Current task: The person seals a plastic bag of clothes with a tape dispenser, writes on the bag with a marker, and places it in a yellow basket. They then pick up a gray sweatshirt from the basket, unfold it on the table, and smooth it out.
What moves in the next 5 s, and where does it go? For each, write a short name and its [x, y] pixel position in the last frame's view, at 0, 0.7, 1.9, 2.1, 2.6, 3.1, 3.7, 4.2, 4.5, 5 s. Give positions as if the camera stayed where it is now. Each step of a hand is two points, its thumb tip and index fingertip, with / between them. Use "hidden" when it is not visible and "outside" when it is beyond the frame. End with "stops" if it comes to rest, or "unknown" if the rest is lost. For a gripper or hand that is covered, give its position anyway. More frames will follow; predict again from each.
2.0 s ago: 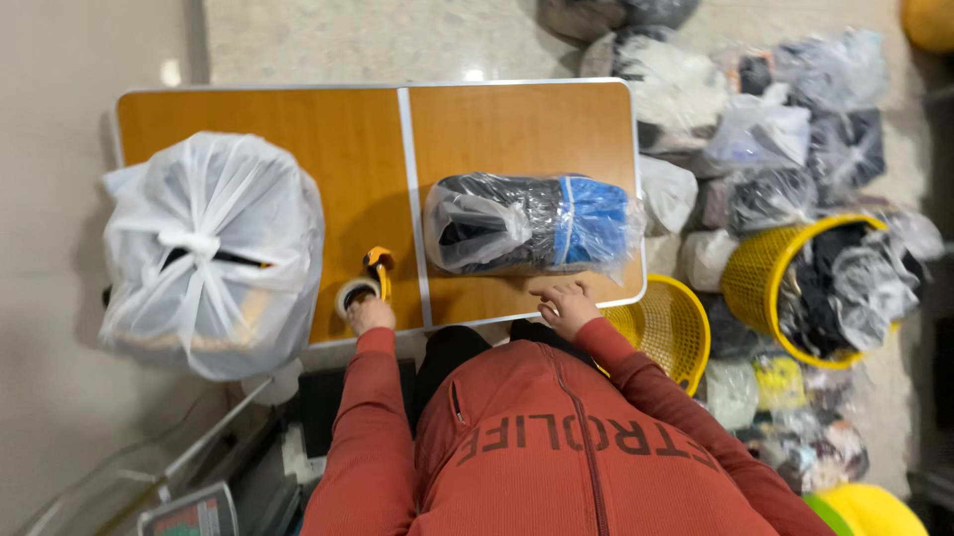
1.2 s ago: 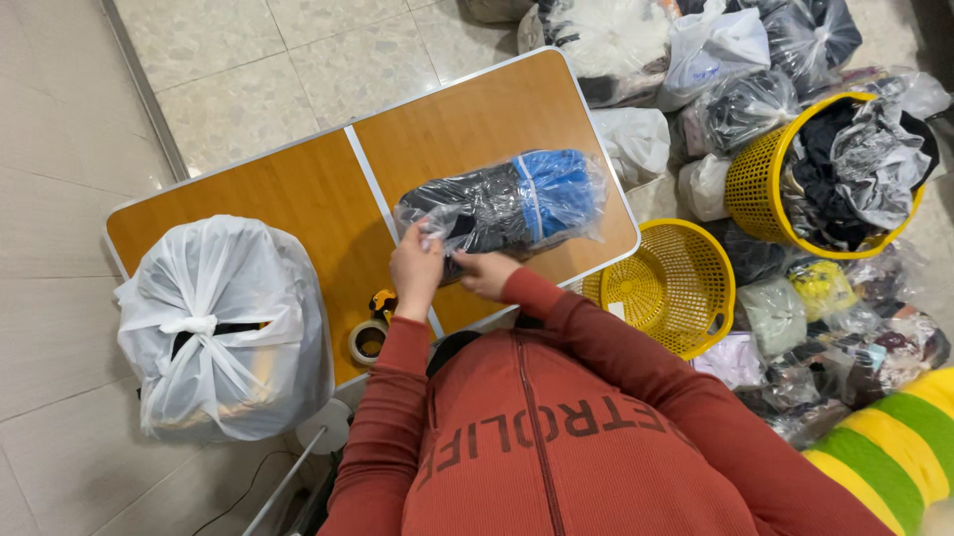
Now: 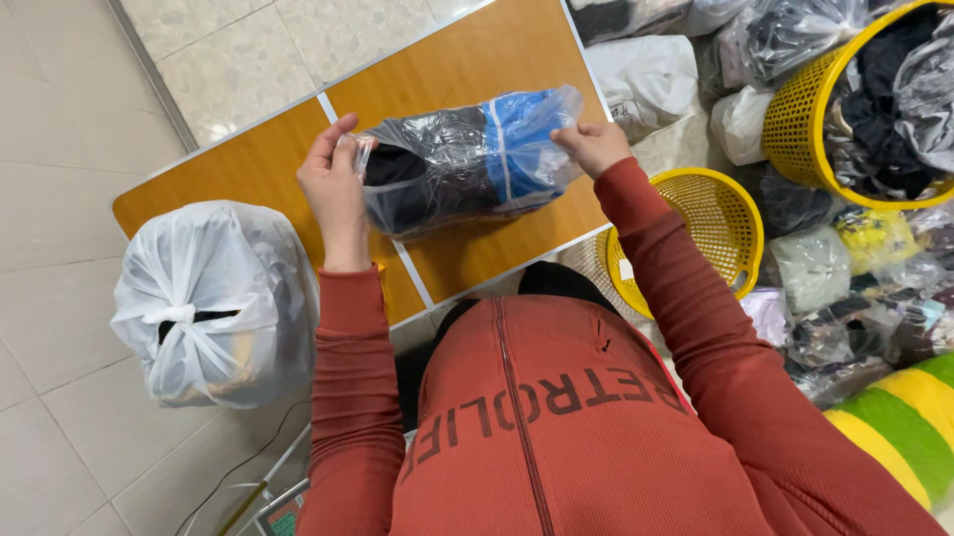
clear plastic bag of blue and black clothes: [467, 164] [454, 149] stops
left hand: [349, 141]/[353, 123] [304, 25]/outside [483, 232]/[486, 213] [511, 280]/[513, 264] [496, 255]/[496, 229] [512, 264]/[496, 242] [487, 302]/[469, 298] [423, 366]/[412, 359] [417, 384]/[406, 380] [388, 398]/[380, 394]
right hand: [553, 131]/[555, 140] [536, 5]/[508, 13] [578, 250]/[586, 245] [521, 288]/[534, 275] [513, 263]/[533, 229] [527, 249]/[517, 214] [480, 261]/[453, 244] [426, 334]/[403, 323] [417, 343]/[396, 333] [395, 332]/[376, 325]

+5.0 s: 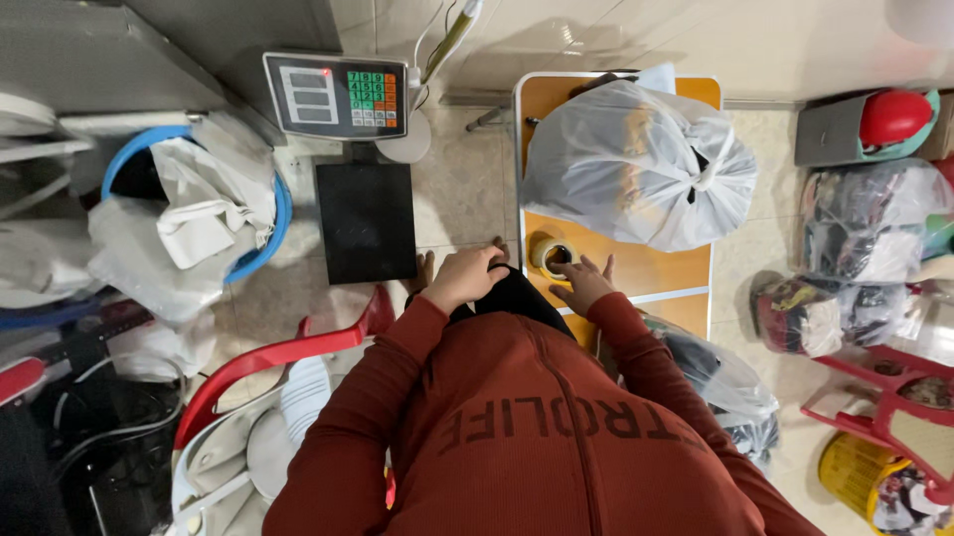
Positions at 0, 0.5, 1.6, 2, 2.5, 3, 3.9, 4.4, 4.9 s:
black marker pen: hidden hidden hidden hidden [625, 242] [662, 288] [689, 438] [713, 440] [726, 517]
left hand: [507, 272]/[501, 255] [495, 265]/[486, 251] [553, 115]/[548, 103] [542, 103]/[531, 94] [604, 234]/[612, 217] [652, 280]/[669, 261] [699, 424]/[709, 423] [721, 439]/[691, 423] [731, 464]/[697, 452]
right hand: [549, 289]/[551, 265] [540, 285]/[542, 261] [534, 299]/[540, 282] [529, 299]/[534, 285] [597, 235]/[626, 226] [648, 286]/[646, 275] [681, 433]/[687, 430] [721, 444]/[708, 429] outside/[732, 523]

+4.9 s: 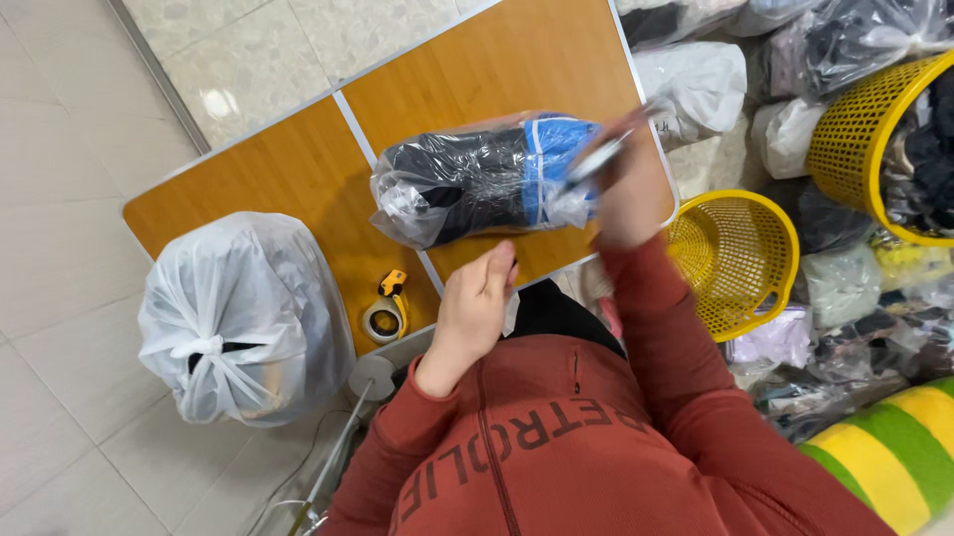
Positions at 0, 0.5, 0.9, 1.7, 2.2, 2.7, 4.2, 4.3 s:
clear plastic bag of blue and black clothes: [486, 179] [480, 176] [488, 185] [477, 192] [473, 198] [480, 196] stops
black marker pen: [604, 152] [591, 117] [599, 198] [596, 141] [596, 172] [587, 179] [600, 171] [605, 174]
left hand: [500, 249]/[503, 281] [509, 226]/[503, 223] [542, 193]/[526, 174] [557, 224]/[543, 201] stops
right hand: [647, 126]/[614, 133] [580, 137]/[570, 114] [573, 220]/[587, 202] [613, 130]/[597, 126] [571, 152]/[587, 159] [564, 164]/[576, 170] [579, 158]/[590, 163] [584, 159]/[593, 164]

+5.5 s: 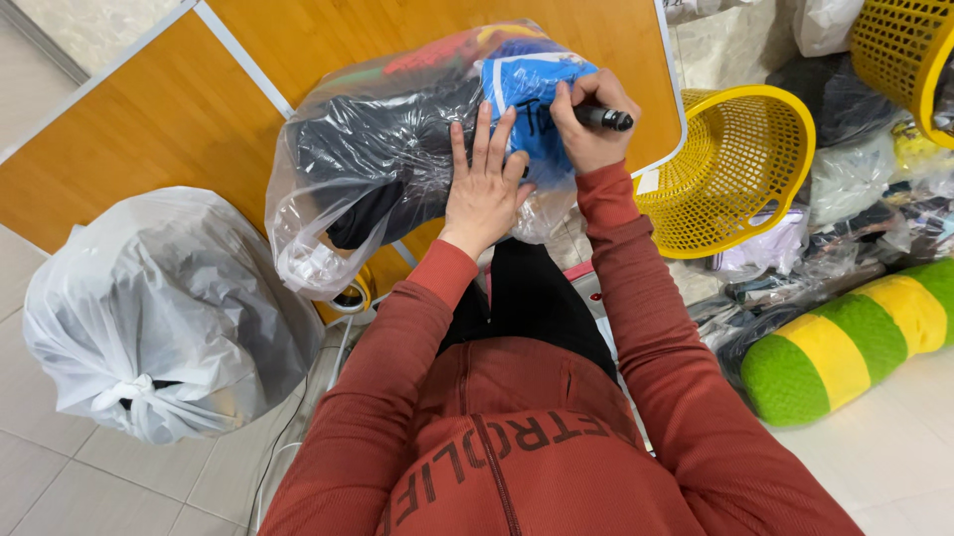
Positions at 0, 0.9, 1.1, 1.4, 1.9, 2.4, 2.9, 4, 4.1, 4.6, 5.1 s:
black marker pen: [599, 116] [611, 119] [596, 104] [589, 103] [602, 100] [628, 108] [634, 187] [474, 285] [464, 301] [418, 370] [352, 281]
left hand: [533, 189]/[516, 164] [534, 187]/[518, 163] [535, 188]/[518, 162] [535, 188]/[520, 163] [535, 189]/[519, 164] [534, 189]/[517, 164] [512, 216]/[505, 201] [438, 333]/[420, 321] [437, 360]/[417, 348] [405, 410]/[409, 394] [348, 302]/[364, 293]
right hand: [560, 87]/[577, 105] [571, 95]/[587, 108] [558, 76]/[576, 94] [556, 76]/[572, 94] [570, 71]/[584, 88] [592, 71]/[607, 86] [608, 176]/[637, 173] [475, 264]/[473, 250] [462, 278]/[459, 259] [414, 364]/[409, 348] [415, 310]/[429, 257]

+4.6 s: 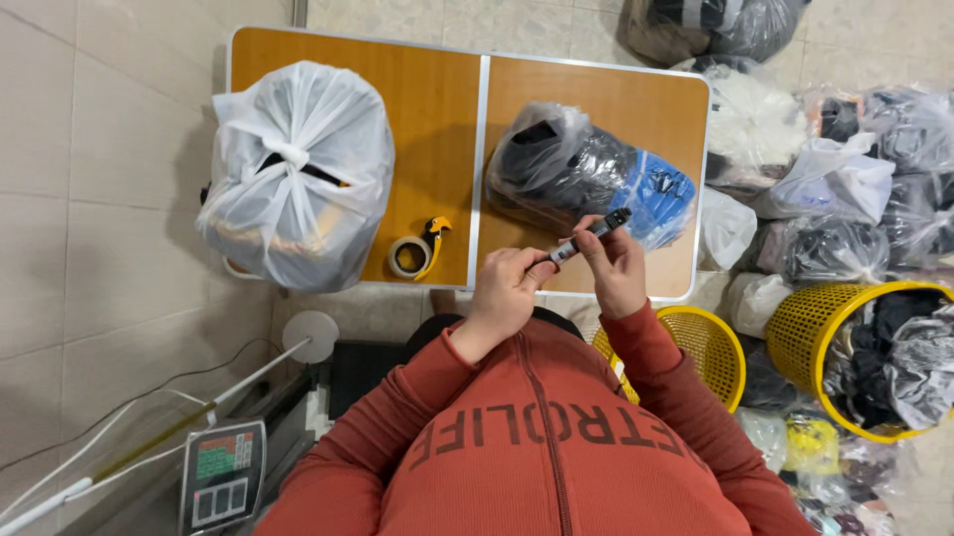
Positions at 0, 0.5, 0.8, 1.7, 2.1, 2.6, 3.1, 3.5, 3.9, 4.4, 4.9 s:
clear plastic bag of blue and black clothes: [590, 176] [590, 176] [590, 176] [590, 176] [593, 175] [579, 178] [584, 178] [577, 180] [564, 171] stops
black marker pen: [583, 238] [457, 241] [413, 271] hidden hidden hidden hidden hidden hidden hidden hidden
left hand: [552, 265]/[549, 264] [446, 251]/[448, 262] [419, 275]/[415, 287] [519, 204]/[510, 178] [582, 142]/[555, 90] [576, 220]/[578, 205] [616, 223]/[610, 196] [598, 245]/[601, 195] [632, 260]/[602, 195] [721, 353]/[745, 322] [678, 397]/[696, 393]
right hand: [582, 234]/[577, 228] [511, 272]/[531, 253] [522, 301]/[531, 284] [594, 281]/[632, 281] [615, 246]/[631, 252] [611, 244]/[612, 251] [629, 231]/[613, 235] [638, 277]/[630, 273] [681, 357]/[666, 350] [729, 381]/[720, 372] [672, 411]/[665, 416]

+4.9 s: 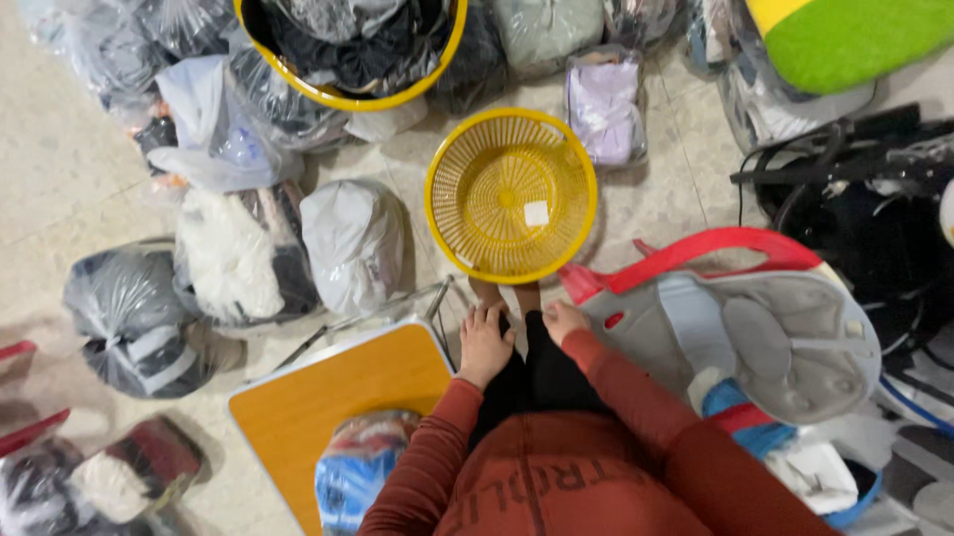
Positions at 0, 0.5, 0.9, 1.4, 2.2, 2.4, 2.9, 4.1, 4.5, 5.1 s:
empty yellow plastic basket: [510, 195] [510, 195] [510, 195] [506, 194] [505, 214] [510, 207] [595, 112] outside stops
left hand: [515, 330]/[502, 299] [478, 261]/[475, 237] [493, 241]/[488, 222] [449, 229]/[432, 193] [405, 227]/[376, 182] [389, 215]/[363, 164] [492, 104]/[493, 38] outside outside outside
right hand: [533, 304]/[542, 293] [530, 262]/[550, 238] [535, 244]/[542, 217] [572, 157]/[585, 131] [607, 175]/[624, 133] [626, 175]/[645, 142] [721, 145]/[716, 143] outside outside outside

